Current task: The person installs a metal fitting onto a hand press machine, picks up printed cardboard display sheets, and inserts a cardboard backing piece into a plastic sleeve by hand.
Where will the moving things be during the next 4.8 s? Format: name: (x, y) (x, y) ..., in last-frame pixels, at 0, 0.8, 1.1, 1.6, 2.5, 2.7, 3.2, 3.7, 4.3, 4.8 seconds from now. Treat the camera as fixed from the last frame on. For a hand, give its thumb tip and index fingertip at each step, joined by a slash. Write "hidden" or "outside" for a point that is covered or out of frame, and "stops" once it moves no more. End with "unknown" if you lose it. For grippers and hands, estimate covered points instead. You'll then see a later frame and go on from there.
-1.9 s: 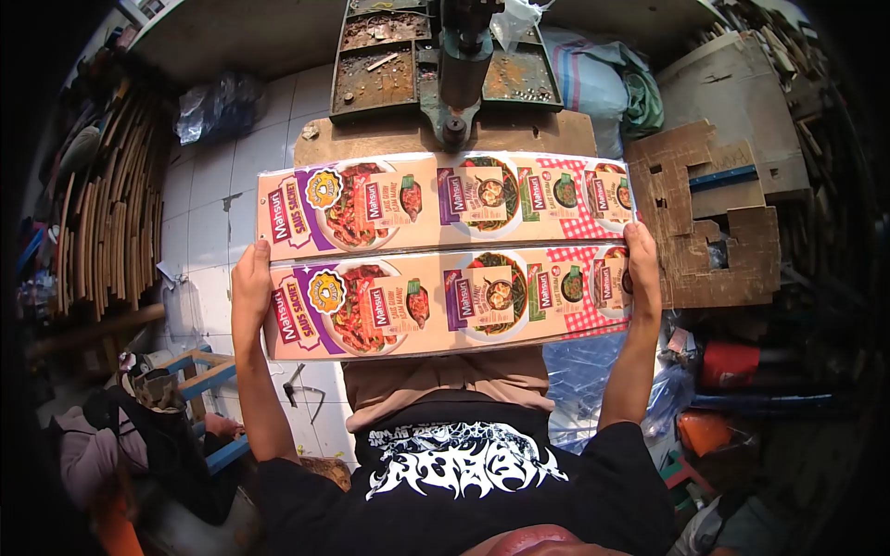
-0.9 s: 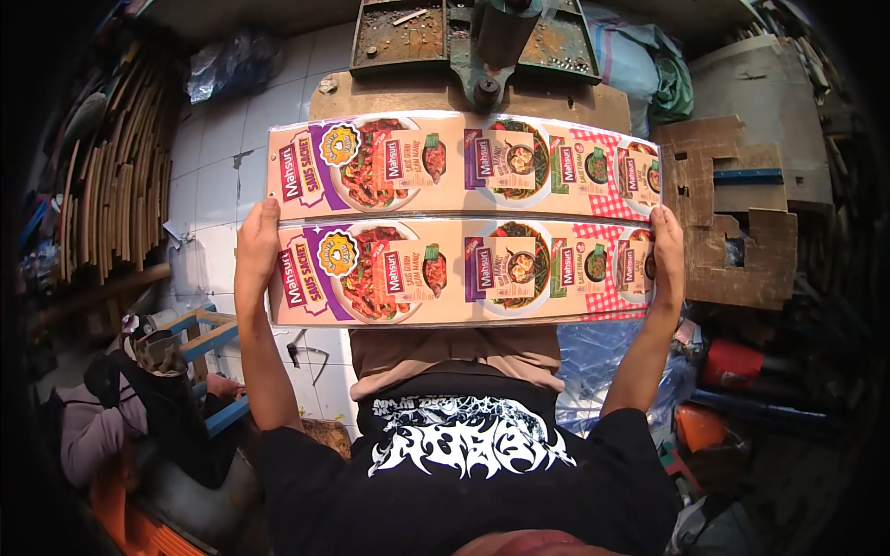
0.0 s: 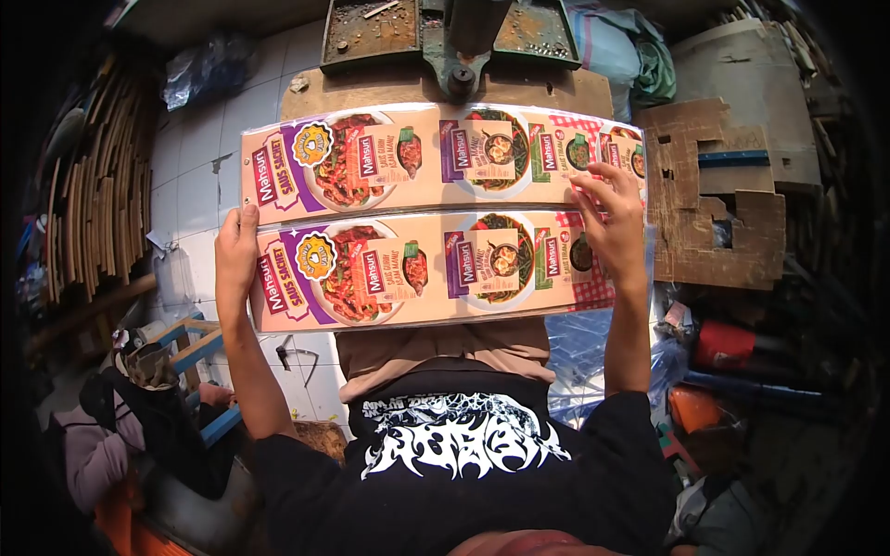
printed cardboard display sheet in plastic sleeve: (445, 267) (446, 265) (445, 265) (445, 266) (444, 267) (443, 267) (433, 266) (420, 333) (429, 358) (473, 375)
left hand: (249, 204)/(258, 224) (250, 204)/(255, 224) (249, 204)/(256, 223) (248, 205)/(253, 221) (249, 283)/(240, 277) (247, 282)/(239, 276) (219, 292)/(210, 279) (219, 376)/(194, 315) (246, 388)/(239, 341) (392, 414)/(395, 358)
right hand: (578, 194)/(578, 178) (504, 199)/(511, 199) (513, 193)/(519, 191) (577, 193)/(581, 185) (642, 252)/(647, 245) (651, 252)/(652, 245) (678, 255)/(683, 240) (712, 312)/(729, 293) (708, 364)/(703, 307) (585, 374)/(581, 333)

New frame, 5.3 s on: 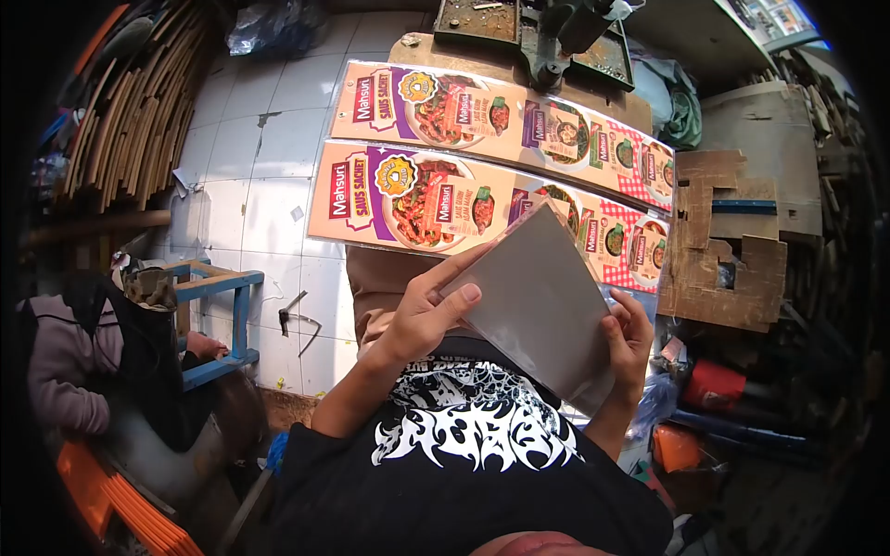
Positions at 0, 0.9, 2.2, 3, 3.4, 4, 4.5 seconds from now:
printed cardboard display sheet in plastic sleeve: (535, 306) (524, 258) (544, 242) (544, 245) (543, 243) (599, 254) (595, 243)
left hand: (476, 293)/(491, 246) (458, 239)/(467, 211) (447, 207)/(456, 199) (441, 211)/(445, 204) (439, 211)/(441, 213) (320, 199)/(322, 194) (271, 210)/(287, 227)
right hand: (604, 316)/(603, 302) (590, 272)/(587, 251) (606, 259)/(608, 235) (609, 259)/(612, 236) (609, 260)/(612, 238) (643, 273)/(647, 252) (641, 260)/(647, 239)

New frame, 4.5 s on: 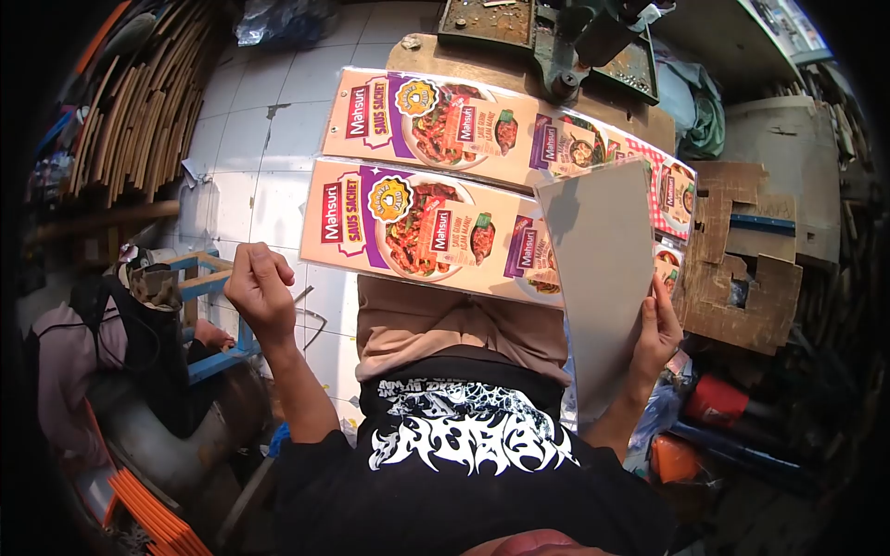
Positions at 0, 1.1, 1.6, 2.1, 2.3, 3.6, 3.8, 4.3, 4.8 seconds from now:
printed cardboard display sheet in plastic sleeve: (602, 275) (548, 278) (542, 278) (559, 278) (554, 272) (543, 265) (544, 257) (564, 221) (572, 180)
left hand: (256, 246)/(274, 260) (446, 247)/(451, 242) (438, 251)/(438, 251) (382, 240)/(392, 247) (437, 236)/(442, 225) (427, 233)/(435, 240) (441, 228)/(449, 247) (484, 161)/(487, 186) (514, 124)/(516, 127)
right hand: (648, 299)/(657, 276) (617, 298)/(624, 274) (614, 305)/(622, 282) (628, 302)/(634, 280) (624, 300)/(632, 277) (610, 290)/(614, 267) (611, 285)/(614, 261) (624, 253)/(626, 226) (629, 221)/(631, 194)

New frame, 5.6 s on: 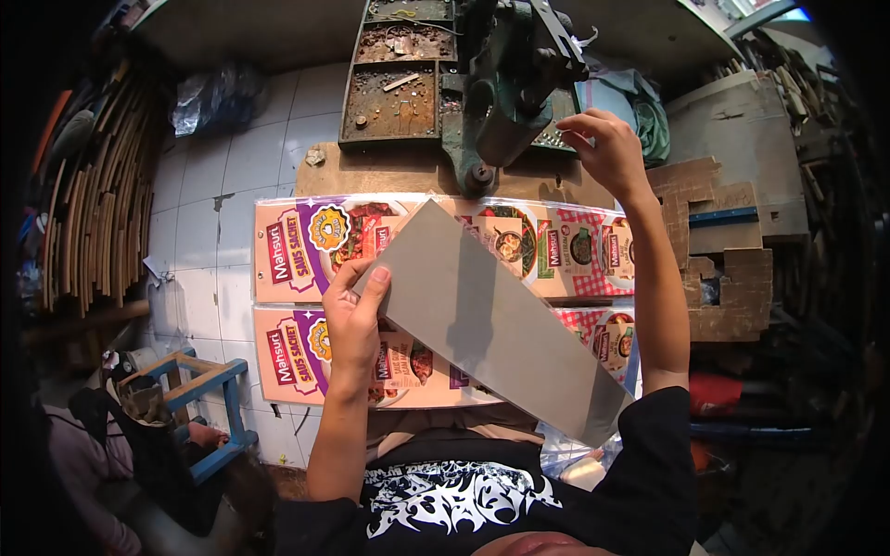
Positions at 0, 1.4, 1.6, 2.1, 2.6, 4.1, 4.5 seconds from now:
printed cardboard display sheet in plastic sleeve: (484, 317) (477, 318) (477, 319) (478, 321) (479, 323) (491, 349) (508, 368)
right hand: (567, 136)/(563, 128) (501, 166)/(498, 152) (494, 174)/(492, 158) (491, 174)/(492, 161) (484, 168)/(481, 161) (574, 381)/(559, 365) (554, 399)/(546, 399)

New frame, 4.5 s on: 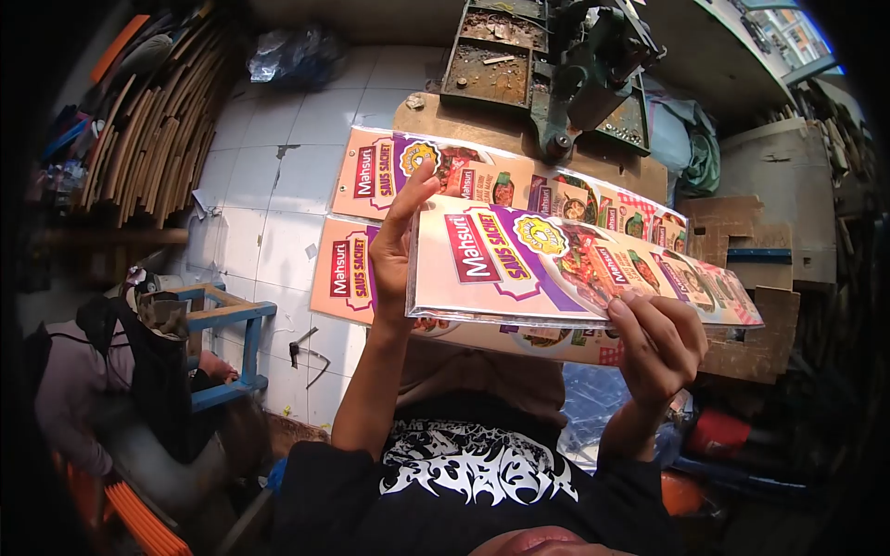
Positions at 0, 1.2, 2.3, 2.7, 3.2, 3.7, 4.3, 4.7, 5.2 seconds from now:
printed cardboard display sheet in plastic sleeve: (584, 272) (584, 272) (574, 249) (576, 235) (577, 235) (576, 236) (577, 237) (578, 237) (580, 244)
left hand: (434, 230)/(432, 183) (454, 235)/(457, 205) (510, 160)/(512, 143) (512, 159)/(511, 141) (513, 161)/(511, 141) (514, 161)/(513, 143) (516, 163)/(513, 144) (512, 156)/(513, 146) (511, 156)/(516, 145)
right hand: (614, 321)/(614, 304) (654, 298)/(651, 277) (620, 247)/(621, 210) (622, 245)/(625, 207) (620, 246)/(624, 208) (620, 248)/(623, 210) (621, 249)/(623, 210) (625, 245)/(626, 208) (625, 242)/(625, 207)

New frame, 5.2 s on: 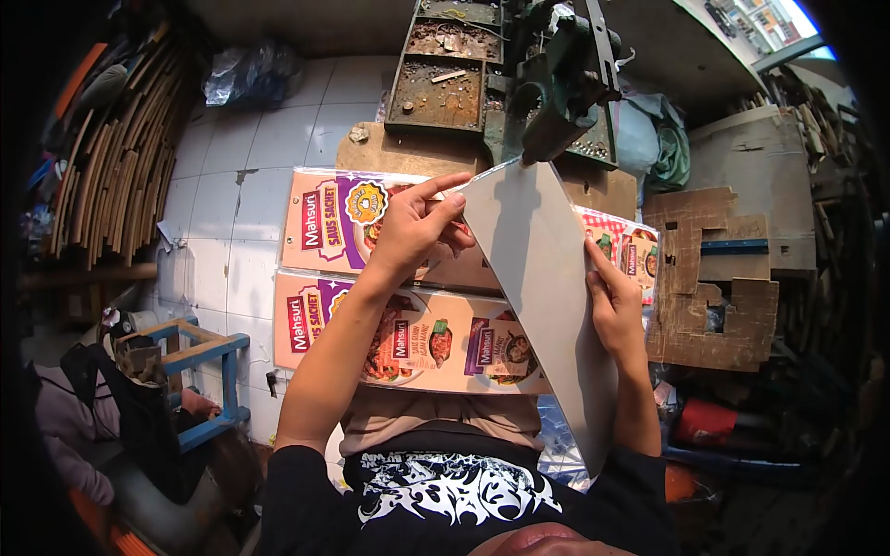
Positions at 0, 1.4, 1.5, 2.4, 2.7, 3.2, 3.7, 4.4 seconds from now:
printed cardboard display sheet in plastic sleeve: (542, 285) (541, 285) (540, 285) (502, 321) (457, 327) (480, 321) (526, 313) (495, 319)
left hand: (462, 196)/(468, 179) (462, 199)/(468, 182) (461, 198)/(466, 180) (460, 219)/(472, 210) (457, 218)/(462, 220) (437, 214)/(459, 206) (434, 206)/(439, 211) (429, 210)/(445, 207)
right hand: (592, 275)/(592, 238) (592, 277)/(589, 241) (591, 276)/(589, 241) (514, 409)/(524, 354) (456, 418)/(455, 363) (493, 401)/(497, 341) (604, 158)/(604, 151) (575, 129)/(578, 125)

